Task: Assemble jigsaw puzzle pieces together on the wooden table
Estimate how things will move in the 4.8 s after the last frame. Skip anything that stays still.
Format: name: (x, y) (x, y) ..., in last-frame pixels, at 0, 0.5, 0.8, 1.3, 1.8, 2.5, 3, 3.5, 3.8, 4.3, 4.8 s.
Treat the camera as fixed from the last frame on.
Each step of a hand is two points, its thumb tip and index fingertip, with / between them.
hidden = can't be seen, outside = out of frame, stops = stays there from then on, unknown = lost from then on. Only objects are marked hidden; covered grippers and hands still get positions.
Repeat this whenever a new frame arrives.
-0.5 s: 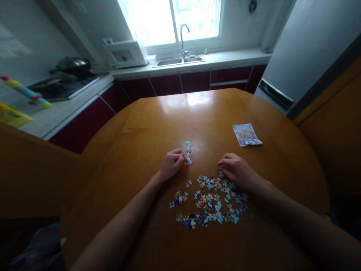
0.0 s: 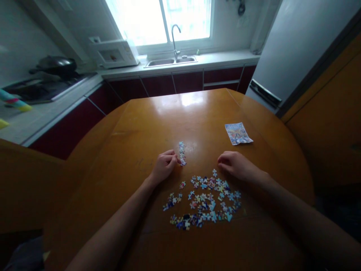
right hand: (220, 165)/(218, 166) (220, 173)/(222, 175) (219, 179)/(222, 181) (223, 172)/(222, 172) (221, 174)/(222, 174) (223, 169)/(222, 172) (217, 168)/(217, 171) (211, 176)/(211, 177) (214, 174)/(212, 176) (215, 164)/(212, 166) (215, 164)/(212, 165)

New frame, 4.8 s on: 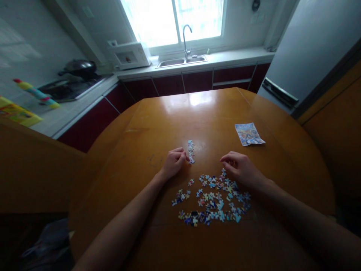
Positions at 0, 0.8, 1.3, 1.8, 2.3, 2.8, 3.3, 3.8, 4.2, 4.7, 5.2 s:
purple-blue puzzle piece: (188, 220) (188, 220) (188, 220) (189, 205) (190, 191) (209, 165) (206, 167) (204, 165) (204, 167) (204, 168) (198, 166)
left hand: (186, 152)/(189, 162) (186, 152)/(189, 162) (186, 152)/(190, 162) (186, 151)/(190, 161) (186, 152)/(190, 161) (201, 168)/(199, 163) (204, 170)/(203, 166) (202, 169)/(202, 164) (202, 170)/(203, 165) (200, 170)/(202, 163) (187, 155)/(191, 154)
right hand: (224, 163)/(221, 164) (222, 166)/(219, 166) (197, 210)/(197, 210) (188, 218)/(192, 216) (197, 191)/(192, 194) (208, 164)/(210, 163) (206, 166)/(208, 167) (208, 168)/(207, 168) (208, 171)/(205, 172) (208, 171)/(206, 173) (202, 169)/(199, 169)

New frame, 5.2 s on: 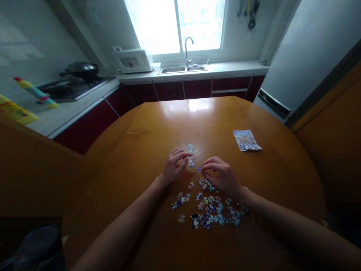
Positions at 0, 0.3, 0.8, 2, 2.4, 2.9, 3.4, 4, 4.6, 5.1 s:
purple-blue puzzle piece: (200, 169) (193, 159) (192, 165) stops
left hand: (188, 158)/(192, 158) (187, 157)/(191, 160) (187, 160)/(191, 166) (188, 160)/(189, 166) (188, 161)/(189, 167) (190, 159)/(193, 158) (193, 163)/(192, 163) (193, 163)/(193, 163) stops
right hand: (203, 172)/(200, 172) (197, 161)/(194, 162) (196, 169)/(193, 171) (194, 170)/(194, 172) (194, 170)/(194, 171) (194, 170)/(194, 171) (194, 170)/(194, 170) (193, 168)/(194, 172) (194, 168)/(195, 172) (196, 169)/(192, 171)

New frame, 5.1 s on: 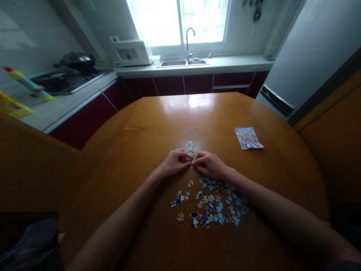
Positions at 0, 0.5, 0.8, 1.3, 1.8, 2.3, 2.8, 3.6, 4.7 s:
left hand: (192, 163)/(193, 160) (190, 163)/(190, 165) (189, 162)/(183, 170) (189, 163)/(182, 171) (190, 164)/(183, 171) (189, 162)/(183, 170) (190, 163)/(184, 171) stops

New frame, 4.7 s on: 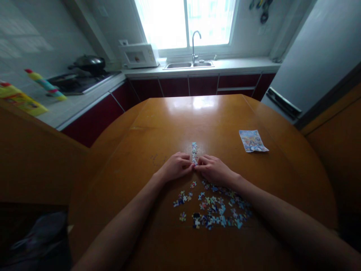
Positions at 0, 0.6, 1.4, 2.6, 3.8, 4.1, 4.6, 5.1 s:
left hand: (194, 165)/(189, 171) (192, 161)/(189, 167) (191, 159)/(188, 167) (196, 166)/(195, 167) (195, 162)/(196, 163) (191, 156)/(194, 156) stops
right hand: (199, 170)/(196, 172) (201, 169)/(193, 171) (201, 167)/(196, 170) (228, 140)/(222, 139) (228, 140)/(223, 139) (228, 141)/(223, 139) (227, 140)/(222, 140) (231, 138)/(226, 138)

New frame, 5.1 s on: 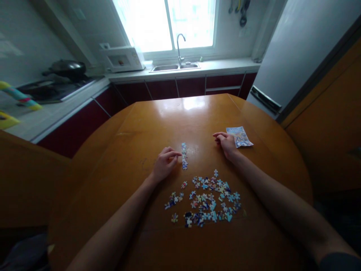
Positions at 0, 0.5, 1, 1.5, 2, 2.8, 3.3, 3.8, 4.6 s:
blue patterned puzzle piece: (168, 205) (168, 205) (168, 205) (168, 205) (168, 205) (168, 205) (168, 205) (167, 208) (187, 167)
right hand: (218, 137)/(213, 136) (221, 148)/(217, 145) (220, 161)/(214, 158) (214, 167)/(210, 167) (214, 167)/(211, 169) (214, 167)/(210, 169) (195, 185)/(193, 187) (169, 208)/(173, 207) (189, 169)/(187, 170)

